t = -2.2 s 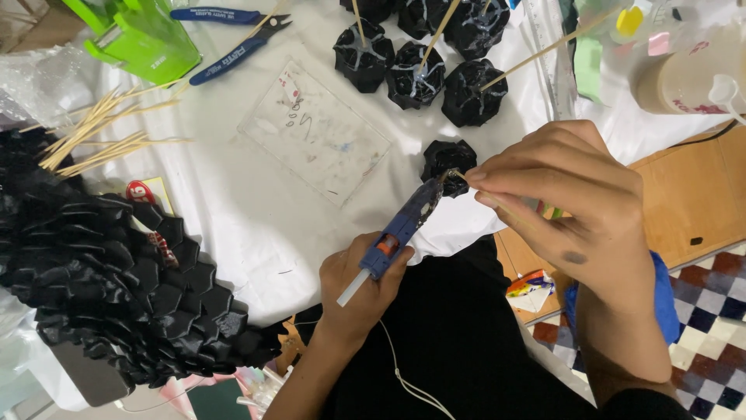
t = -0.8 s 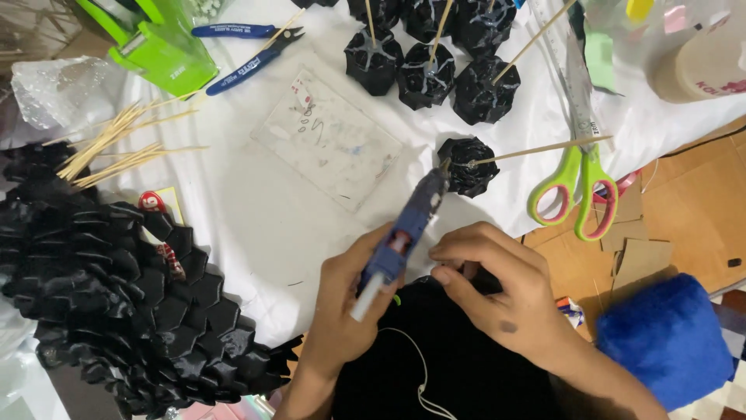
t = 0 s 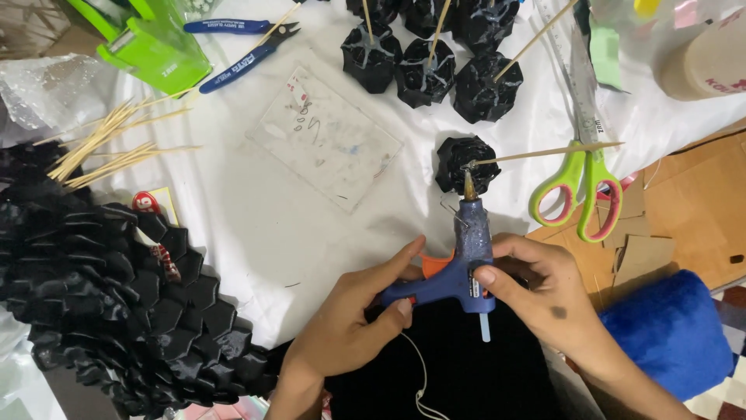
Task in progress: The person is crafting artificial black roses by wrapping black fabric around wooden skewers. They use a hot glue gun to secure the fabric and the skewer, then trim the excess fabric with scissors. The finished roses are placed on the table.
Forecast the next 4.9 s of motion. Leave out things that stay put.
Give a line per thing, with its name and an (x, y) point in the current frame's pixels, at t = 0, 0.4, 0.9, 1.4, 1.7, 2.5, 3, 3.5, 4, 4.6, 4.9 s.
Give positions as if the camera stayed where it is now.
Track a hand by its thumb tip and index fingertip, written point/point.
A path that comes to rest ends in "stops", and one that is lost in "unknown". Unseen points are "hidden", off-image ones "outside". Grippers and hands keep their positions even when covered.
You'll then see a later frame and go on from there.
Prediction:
blue hot glue gun: (469, 259) (470, 260) (448, 282) (407, 239) (385, 208) (358, 256) (274, 260) (248, 355) outside outside outside
left hand: (408, 301)/(421, 241) (429, 316)/(427, 235) (430, 317)/(420, 276) (397, 283)/(410, 244) (389, 242)/(396, 228) (358, 288)/(382, 252) (284, 311)/(340, 267) (237, 392)/(277, 373) outside outside outside
right hand: (478, 271)/(477, 275) (478, 272)/(475, 275) (512, 265)/(506, 275) (591, 198)/(603, 212) (563, 243)/(573, 246) (492, 227)/(488, 225) (656, 177)/(659, 184) (655, 148)/(643, 208) (671, 152)/(681, 235) (652, 310)/(632, 308) outside

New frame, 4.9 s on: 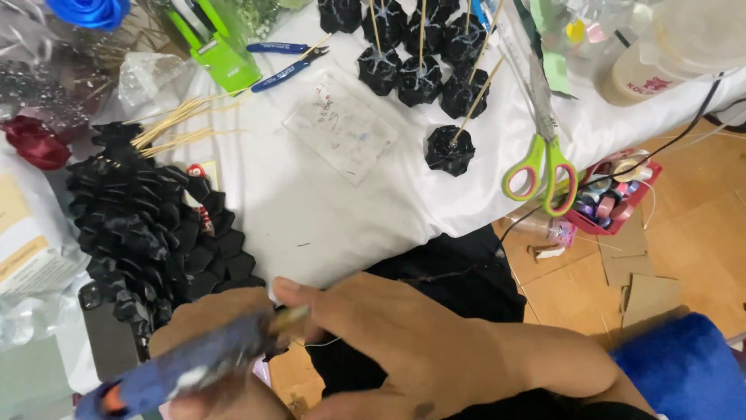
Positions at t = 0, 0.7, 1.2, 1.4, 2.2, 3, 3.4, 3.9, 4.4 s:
blue hot glue gun: (192, 364) (379, 200) (400, 185) (400, 185) (399, 186) (403, 182) (400, 186) (393, 191) (391, 193)
left hand: (181, 400)/(213, 370) (382, 217)/(357, 243) (406, 200)/(385, 218) (407, 200)/(387, 215) (406, 200)/(381, 215) (409, 197)/(388, 203) (405, 202)/(380, 217) (399, 207)/(373, 227) (396, 208)/(372, 226)
right hand: (314, 416)/(286, 285) (640, 241)/(630, 235) (574, 254)/(584, 277) (562, 256)/(576, 286) (561, 252)/(595, 281) (479, 118)/(483, 101) stops

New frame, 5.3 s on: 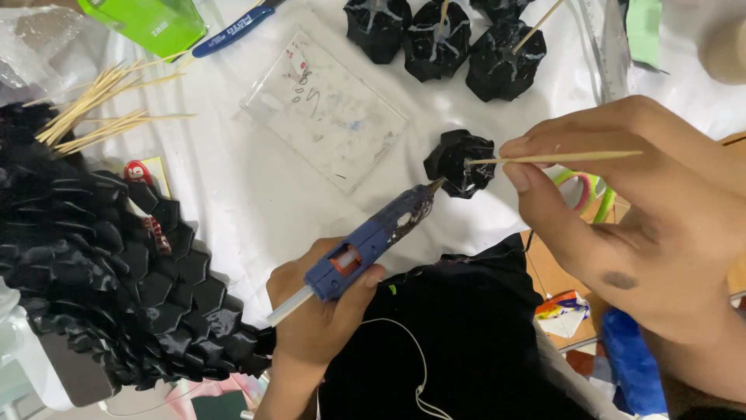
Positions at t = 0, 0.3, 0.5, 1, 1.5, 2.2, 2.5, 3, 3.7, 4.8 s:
blue hot glue gun: (373, 238) (389, 228) (392, 223) (390, 224) (379, 232) (371, 239) (366, 231) (393, 213) (375, 218) (353, 224)
left hand: (376, 269)/(360, 255) (390, 256)/(367, 251) (395, 251)/(369, 249) (397, 251)/(365, 257) (387, 260)/(354, 266) (372, 264)/(355, 252) (371, 258)/(356, 251) (370, 223)/(407, 233) (385, 246)/(352, 259) (358, 252)/(349, 276)
right hand: (517, 157)/(525, 149) (503, 163)/(515, 160) (502, 166)/(511, 160) (499, 168)/(506, 159) (497, 161)/(502, 157) (503, 160)/(503, 158) (516, 163)/(509, 154) (502, 164)/(502, 160) (502, 165)/(501, 161) (533, 159)/(526, 145)

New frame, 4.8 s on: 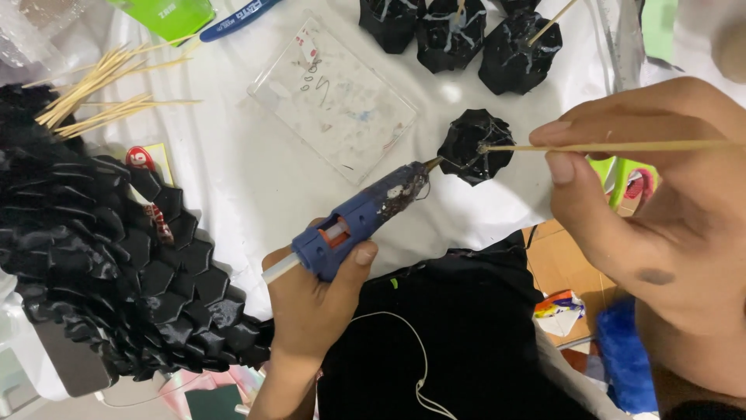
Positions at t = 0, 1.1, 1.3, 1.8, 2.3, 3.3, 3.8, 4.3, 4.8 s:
blue hot glue gun: (362, 215) (393, 210) (388, 212) (390, 214) (394, 215) (383, 213) (384, 210) (349, 195) (393, 202)
left hand: (368, 243)/(357, 268) (405, 236)/(379, 239) (399, 236)/(378, 238) (398, 238)/(377, 247) (402, 242)/(380, 254) (396, 237)/(374, 247) (395, 234)/(374, 251) (351, 220)/(366, 223) (396, 230)/(383, 246)
right hand: (553, 151)/(546, 137) (531, 163)/(520, 149) (530, 158)/(519, 150) (531, 156)/(522, 150) (540, 161)/(521, 153) (540, 160)/(522, 152) (539, 161)/(516, 153) (546, 153)/(524, 152) (534, 153)/(520, 154)

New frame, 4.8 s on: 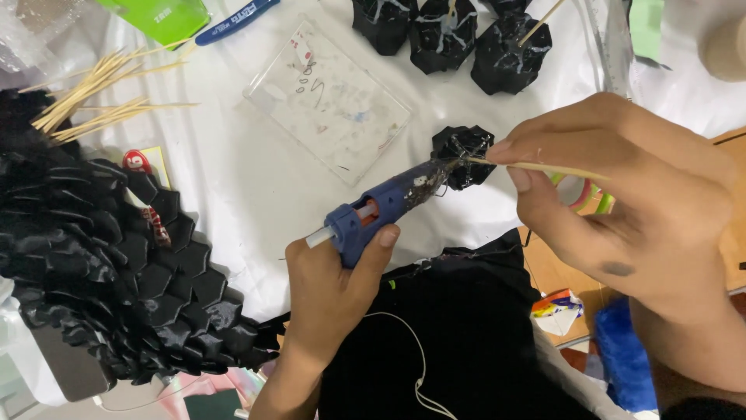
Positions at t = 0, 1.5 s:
blue hot glue gun: (387, 204) outside
black fabric rose on a wooden skewer: (464, 156) outside
left hand: (390, 232)/(378, 248) outside

